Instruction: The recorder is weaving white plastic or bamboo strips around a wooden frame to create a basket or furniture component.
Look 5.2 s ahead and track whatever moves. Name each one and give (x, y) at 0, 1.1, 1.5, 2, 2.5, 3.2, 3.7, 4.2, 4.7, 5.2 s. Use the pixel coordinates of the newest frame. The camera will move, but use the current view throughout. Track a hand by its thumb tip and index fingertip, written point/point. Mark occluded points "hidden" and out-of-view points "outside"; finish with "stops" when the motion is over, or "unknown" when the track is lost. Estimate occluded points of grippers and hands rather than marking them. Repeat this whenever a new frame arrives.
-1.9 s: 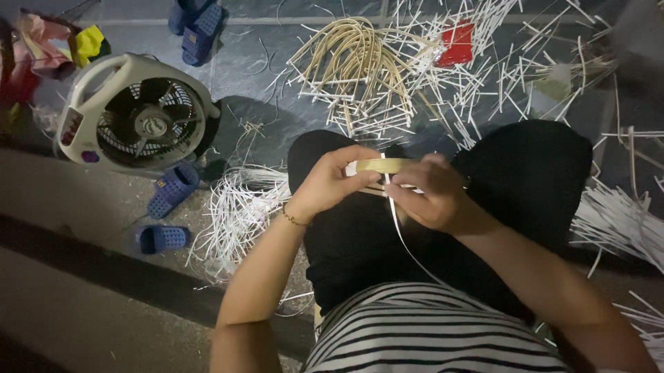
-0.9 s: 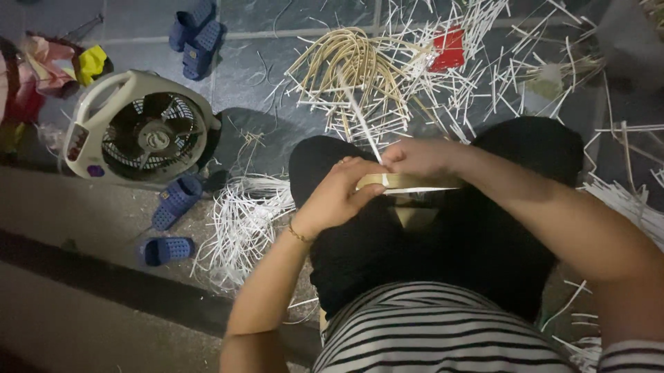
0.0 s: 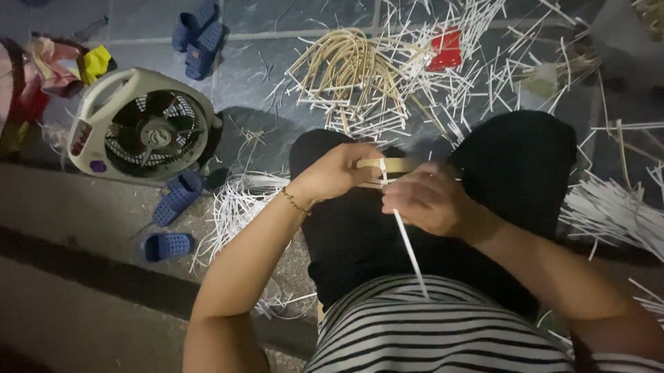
U-shaped bamboo frame with white crossbars: (394, 167) (396, 176) (403, 184) (401, 178) (407, 179) (435, 157) (459, 162) (467, 158) (459, 148) (418, 146)
white binding strip: (404, 234) (395, 220) (400, 128) (391, 192) (400, 143) (374, 145) (395, 160) (396, 159) (398, 162) (400, 164)
left hand: (379, 176)/(385, 171) (380, 187)/(386, 175) (385, 198)/(388, 180) (384, 185)/(391, 169) (383, 191)/(390, 171) (367, 145)/(377, 147) (381, 161)/(395, 160) (386, 160)/(399, 160) (386, 162)/(400, 163) (388, 165)/(401, 165)
right hand: (388, 215)/(385, 205) (395, 209)/(386, 206) (391, 154)/(404, 165) (410, 181)/(419, 188) (390, 153)/(401, 159) (418, 149)/(409, 139) (411, 151)/(408, 152) (406, 152)/(409, 149) (405, 157)/(423, 145) (410, 157)/(413, 148)

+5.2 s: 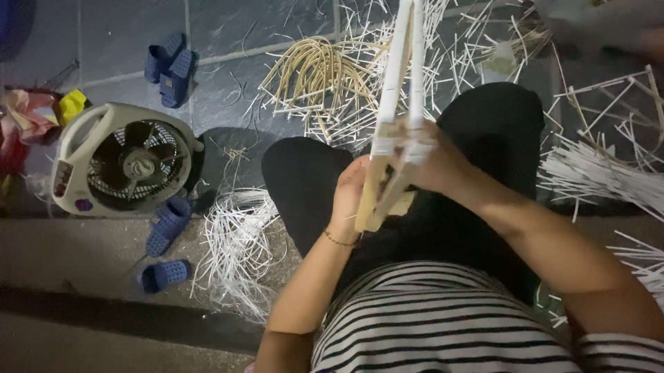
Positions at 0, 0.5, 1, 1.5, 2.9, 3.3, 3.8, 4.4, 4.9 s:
U-shaped bamboo frame with white crossbars: (392, 140) (351, 126) (432, 139) (343, 124) (371, 147) (384, 138) (402, 126) (389, 131) (385, 75)
white binding strip: (375, 161) (377, 163) (382, 160) (392, 170) (468, 205) (479, 204) (479, 209) (480, 213) hidden
green-handled scissors: hidden hidden hidden hidden (520, 256) (513, 276) (494, 259) (489, 260) (557, 267)
left hand: (366, 162)/(379, 160) (372, 168)/(380, 164) (370, 159)/(383, 158) (372, 160)/(385, 163) (457, 171)/(461, 164) (470, 173)/(472, 170) (477, 191)/(479, 189) (478, 186)/(480, 183) (413, 169)/(409, 151)
right hand: (385, 152)/(387, 142) (386, 189)/(377, 179) (381, 203)/(388, 187) (409, 197)/(392, 188) (528, 289)/(535, 265) (522, 301)/(535, 275) (492, 291)/(523, 262) (479, 295)/(513, 266) (546, 286)/(577, 270)

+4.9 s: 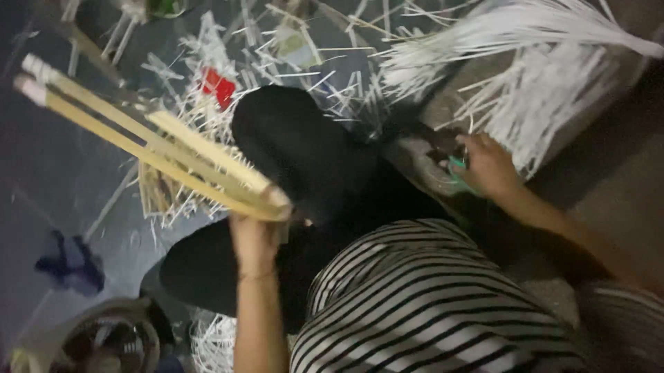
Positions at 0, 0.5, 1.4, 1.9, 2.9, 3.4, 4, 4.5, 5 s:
U-shaped bamboo frame with white crossbars: (171, 153) (214, 180) (236, 244) (238, 236) (221, 236) (238, 229) (242, 220) (236, 227) (235, 226)
white binding strip: hidden hidden (245, 89) (301, 288) (254, 227) (288, 279) (294, 282) (259, 287) (262, 272)
left hand: (267, 192)/(256, 180) (234, 244)/(224, 242) (196, 261)/(203, 250) (214, 249)/(222, 251) (218, 253)/(202, 238) (225, 257)/(210, 252) (224, 249)/(224, 234) (227, 251)/(224, 236) (223, 251)/(215, 235)
right hand: (452, 170)/(460, 140) (486, 115)/(486, 114) (246, 175)/(243, 171) (250, 264)/(249, 267) (253, 266)/(232, 259) (263, 266)/(256, 258) (271, 261)/(259, 256) (245, 258)/(232, 267) (242, 257)/(236, 263)

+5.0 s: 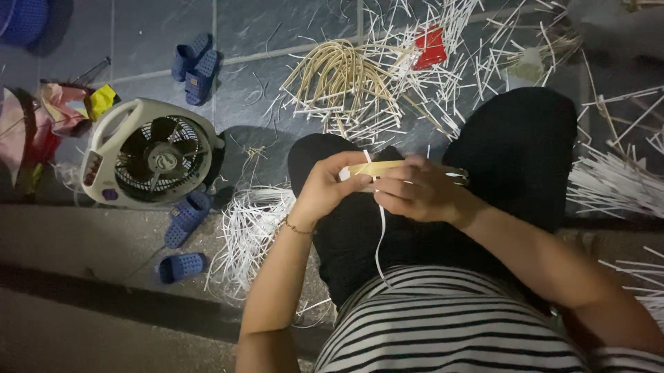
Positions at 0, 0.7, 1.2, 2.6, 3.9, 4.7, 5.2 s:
U-shaped bamboo frame with white crossbars: (392, 170) (397, 181) (404, 180) (402, 190) (405, 186) (404, 181) (413, 154)
white binding strip: (382, 223) (382, 91) (392, 148) (394, 119) (386, 135) (394, 151) (327, 122)
left hand: (367, 179)/(369, 161) (370, 182)/(374, 165) (376, 186)/(380, 167) (383, 206)/(384, 186) (386, 198)/(390, 178) (385, 191)/(386, 173) (325, 132)/(331, 127)
right hand: (382, 198)/(380, 199) (371, 147)/(383, 147) (394, 156)/(399, 160) (385, 153)/(402, 168) (384, 162)/(394, 172) (389, 160)/(399, 166) (516, 75)/(508, 70)

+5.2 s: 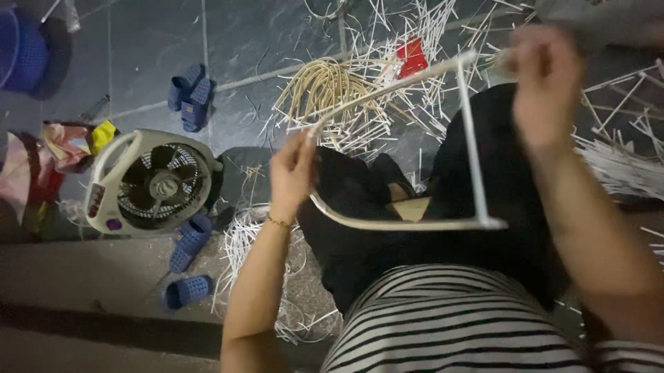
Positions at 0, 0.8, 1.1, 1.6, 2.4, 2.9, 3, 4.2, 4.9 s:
U-shaped bamboo frame with white crossbars: (399, 155) (457, 163) (468, 162) (468, 158) (459, 149) (459, 143) (459, 144) (460, 148) (475, 152)
white binding strip: (313, 133) (382, 165) (382, 163) (378, 165) (382, 166) (387, 166) (387, 166) (389, 173) (388, 171)
left hand: (312, 142)/(318, 137) (358, 168)/(374, 166) (360, 169)/(375, 163) (357, 167)/(368, 159) (372, 170)/(387, 168) (376, 171)/(391, 173) (376, 171)/(391, 173) (382, 171)/(399, 173) (382, 170)/(399, 172)
right hand: (489, 71)/(481, 67) (395, 182)/(394, 178) (399, 173)/(398, 164) (393, 177)/(394, 176) (391, 161)/(394, 160) (389, 166)/(399, 150) (388, 169)/(393, 154) (396, 179)/(397, 166) (394, 172)/(398, 161)

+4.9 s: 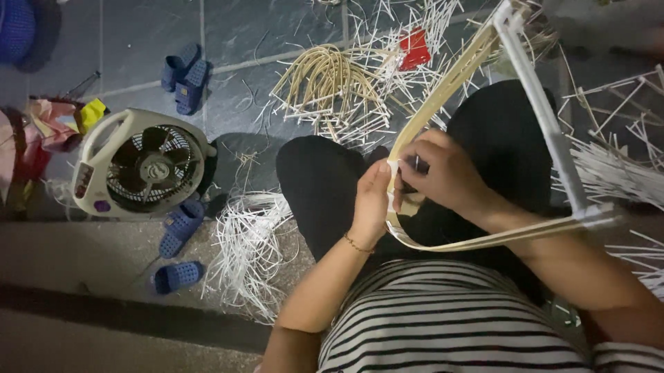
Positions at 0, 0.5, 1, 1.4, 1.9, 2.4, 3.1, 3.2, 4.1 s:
U-shaped bamboo frame with white crossbars: (482, 150) (494, 155) (480, 150) (469, 136) (492, 143) (413, 146) (389, 147) (389, 147) (299, 72)
white binding strip: (394, 166) (395, 165) (395, 167) (387, 165) (390, 161) (394, 188) hidden hidden hidden
left hand: (386, 165)/(403, 168) (385, 164)/(402, 167) (385, 166)/(404, 170) (379, 161)/(397, 162) (381, 158)/(398, 157) (390, 157)/(403, 167) (345, 154)/(329, 135) (344, 153)/(324, 129) (261, 107)/(257, 109)
right hand: (400, 167)/(404, 155) (401, 166)/(403, 154) (401, 161)/(409, 153) (397, 180)/(395, 165) (395, 183)/(399, 173) (402, 198)/(403, 187) (444, 153)/(431, 133) (442, 149)/(430, 130) (419, 83)/(422, 55)

